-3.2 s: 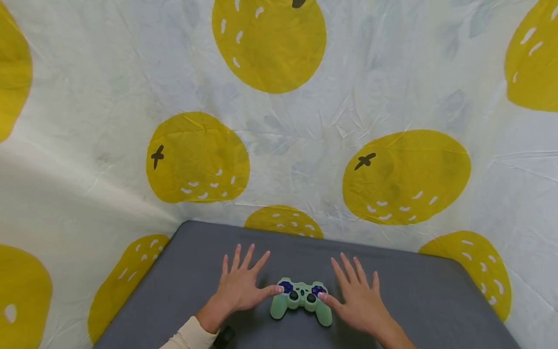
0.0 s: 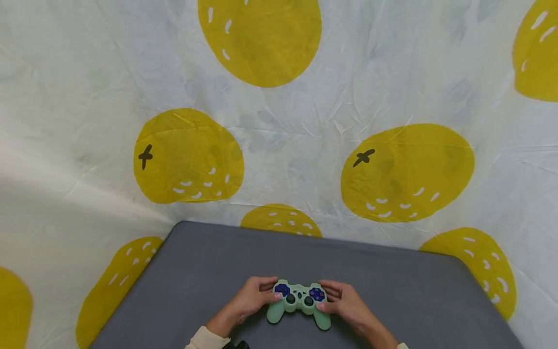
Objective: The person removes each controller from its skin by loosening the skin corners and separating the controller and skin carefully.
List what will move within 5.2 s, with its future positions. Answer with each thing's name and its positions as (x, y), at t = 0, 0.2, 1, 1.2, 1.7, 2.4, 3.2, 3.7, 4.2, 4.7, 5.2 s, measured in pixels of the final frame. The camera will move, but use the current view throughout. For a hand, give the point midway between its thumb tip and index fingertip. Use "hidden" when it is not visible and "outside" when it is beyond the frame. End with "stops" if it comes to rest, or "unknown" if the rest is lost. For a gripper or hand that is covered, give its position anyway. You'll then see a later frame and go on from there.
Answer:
blue game controller: (300, 296) (300, 295) (301, 292) (302, 289) (303, 282) (307, 272) (307, 267) (308, 266) (310, 263) stops
mint green controller skin: (300, 299) (300, 298) (301, 295) (302, 292) (303, 285) (307, 275) (307, 270) (308, 269) (310, 266) stops
left hand: (286, 289) (287, 290) (288, 286) (289, 283) (291, 276) (293, 266) (292, 261) (294, 259) stops
right hand: (323, 295) (322, 296) (324, 293) (324, 291) (327, 282) (331, 272) (332, 268) (334, 265) (336, 262) (338, 262) (340, 266)

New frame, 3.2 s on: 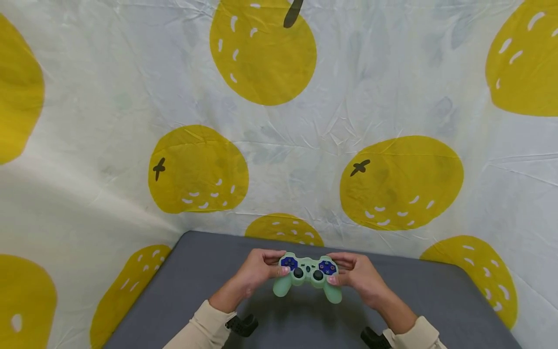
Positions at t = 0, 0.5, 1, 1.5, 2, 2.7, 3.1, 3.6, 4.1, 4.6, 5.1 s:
blue game controller: (308, 269) (308, 268) (310, 265) (310, 263) (311, 263) (312, 263) (312, 262) (312, 259) (312, 261) stops
right hand: (332, 270) (333, 267) (334, 264) (336, 263) (338, 266) (341, 271) (341, 266) (341, 257) (341, 264) (340, 268) (337, 261)

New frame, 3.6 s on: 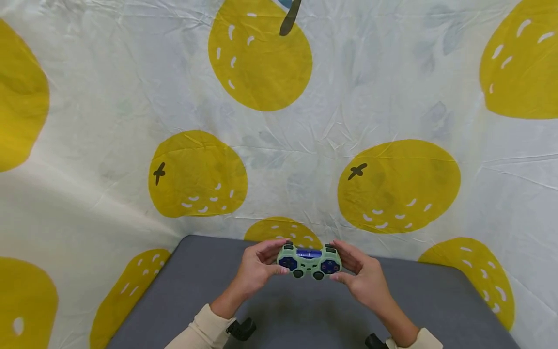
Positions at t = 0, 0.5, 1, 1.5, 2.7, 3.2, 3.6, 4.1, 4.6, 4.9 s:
blue game controller: (309, 261) (309, 264) (309, 266) (308, 266) (311, 268) (312, 267) (312, 267) (311, 274) (311, 281) (311, 283)
left hand: (294, 256) (295, 259) (295, 262) (295, 262) (305, 270) (304, 274) (305, 276) (302, 284) (301, 294) (302, 297)
right hand: (337, 259) (337, 266) (336, 270) (333, 263) (336, 273) (335, 276) (337, 278) (335, 284) (335, 292) (335, 295)

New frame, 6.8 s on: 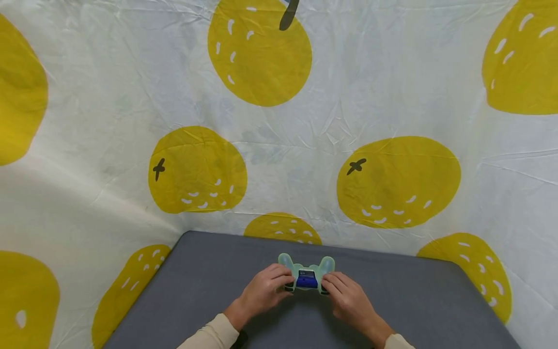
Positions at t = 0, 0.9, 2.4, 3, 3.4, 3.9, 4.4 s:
right hand: (330, 288) (330, 287) (321, 289) (320, 284) stops

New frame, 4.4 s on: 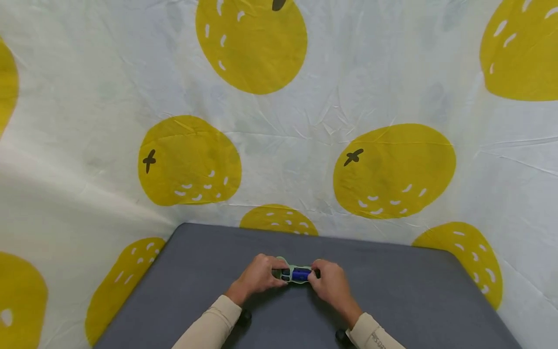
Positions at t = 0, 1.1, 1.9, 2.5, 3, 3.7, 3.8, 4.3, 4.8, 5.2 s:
right hand: (317, 274) (316, 272) (327, 268) (326, 268) (316, 271) (324, 271) (325, 269) (331, 266) (336, 272) (331, 268)

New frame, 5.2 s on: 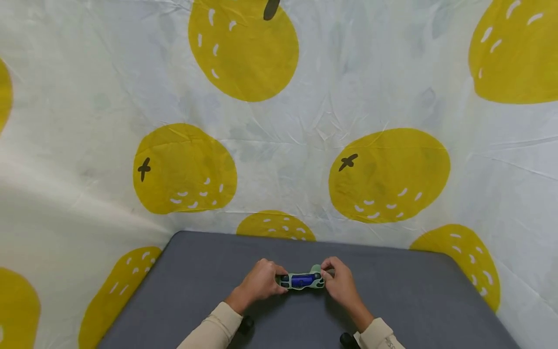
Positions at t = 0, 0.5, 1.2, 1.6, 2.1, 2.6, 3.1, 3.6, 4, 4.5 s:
mint green controller skin: (303, 279) (303, 278) (301, 280) (301, 280) (301, 280) (301, 281) (300, 285) (296, 283) (296, 284) (296, 287)
right hand: (328, 274) (326, 282) (318, 287) (322, 287) (327, 287) (333, 289) (313, 284) stops

